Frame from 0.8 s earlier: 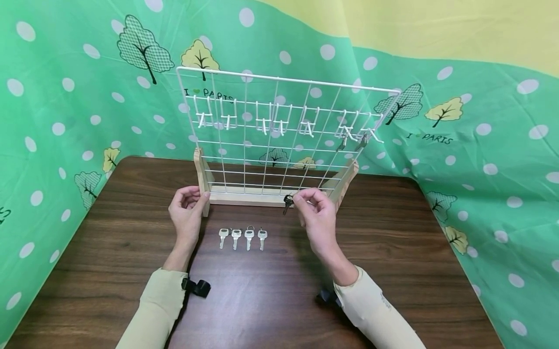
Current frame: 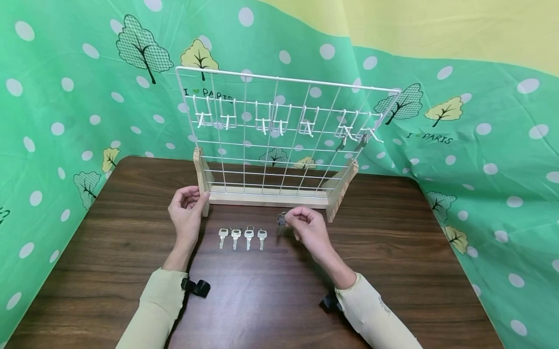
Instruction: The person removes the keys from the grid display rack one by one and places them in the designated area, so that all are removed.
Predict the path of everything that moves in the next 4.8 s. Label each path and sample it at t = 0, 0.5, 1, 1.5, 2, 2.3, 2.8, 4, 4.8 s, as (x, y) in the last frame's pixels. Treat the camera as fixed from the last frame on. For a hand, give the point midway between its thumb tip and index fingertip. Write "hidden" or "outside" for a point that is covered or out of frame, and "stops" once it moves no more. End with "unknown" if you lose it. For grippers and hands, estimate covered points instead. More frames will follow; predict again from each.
silver key with ring: (280, 223) (275, 233) (274, 238) stops
right hand: (294, 219) (289, 228) (288, 233) (288, 234) (288, 233) stops

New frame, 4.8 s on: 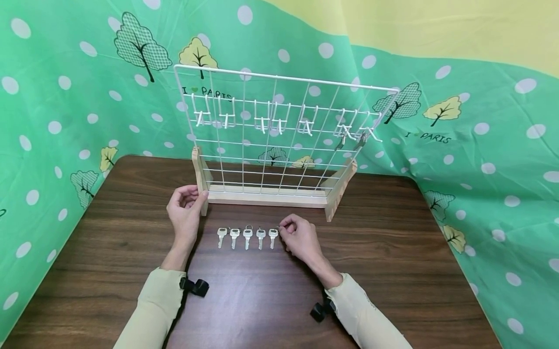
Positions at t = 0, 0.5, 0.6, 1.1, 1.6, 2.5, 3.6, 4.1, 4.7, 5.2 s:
silver key with ring: (341, 142) (341, 142) (341, 142) (341, 142) (341, 142) (341, 142) (342, 142) (341, 149) (346, 152) (343, 158)
right hand: (289, 229) (287, 226) (290, 222) (301, 210) (320, 195) (352, 157) (351, 139) (355, 142) (361, 144) (358, 151)

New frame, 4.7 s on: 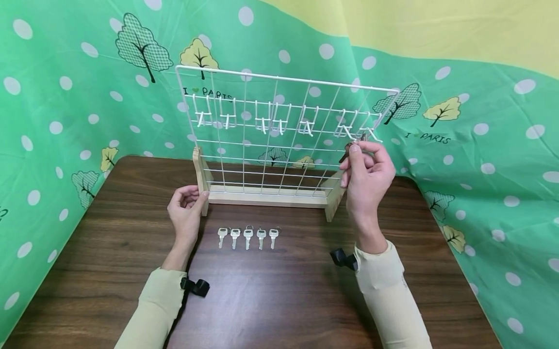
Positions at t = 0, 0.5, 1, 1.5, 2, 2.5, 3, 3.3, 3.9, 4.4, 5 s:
silver key with ring: (346, 152) (343, 159) (335, 171) (324, 185) (313, 202) (304, 215) (297, 226) (294, 231) (289, 235) (292, 241) (292, 241)
right hand: (361, 144) (359, 151) (350, 164) (338, 179) (327, 196) (317, 211) (310, 221) (306, 225) (301, 231) stops

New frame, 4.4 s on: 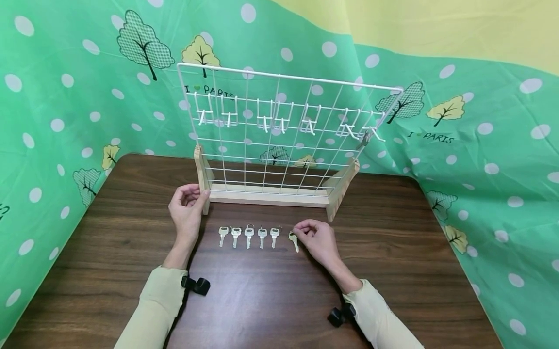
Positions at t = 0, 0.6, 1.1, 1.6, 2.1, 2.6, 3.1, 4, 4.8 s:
right hand: (303, 232) (304, 232) (304, 232) (303, 232) (303, 231) (303, 227) (317, 213) (349, 180) (375, 154)

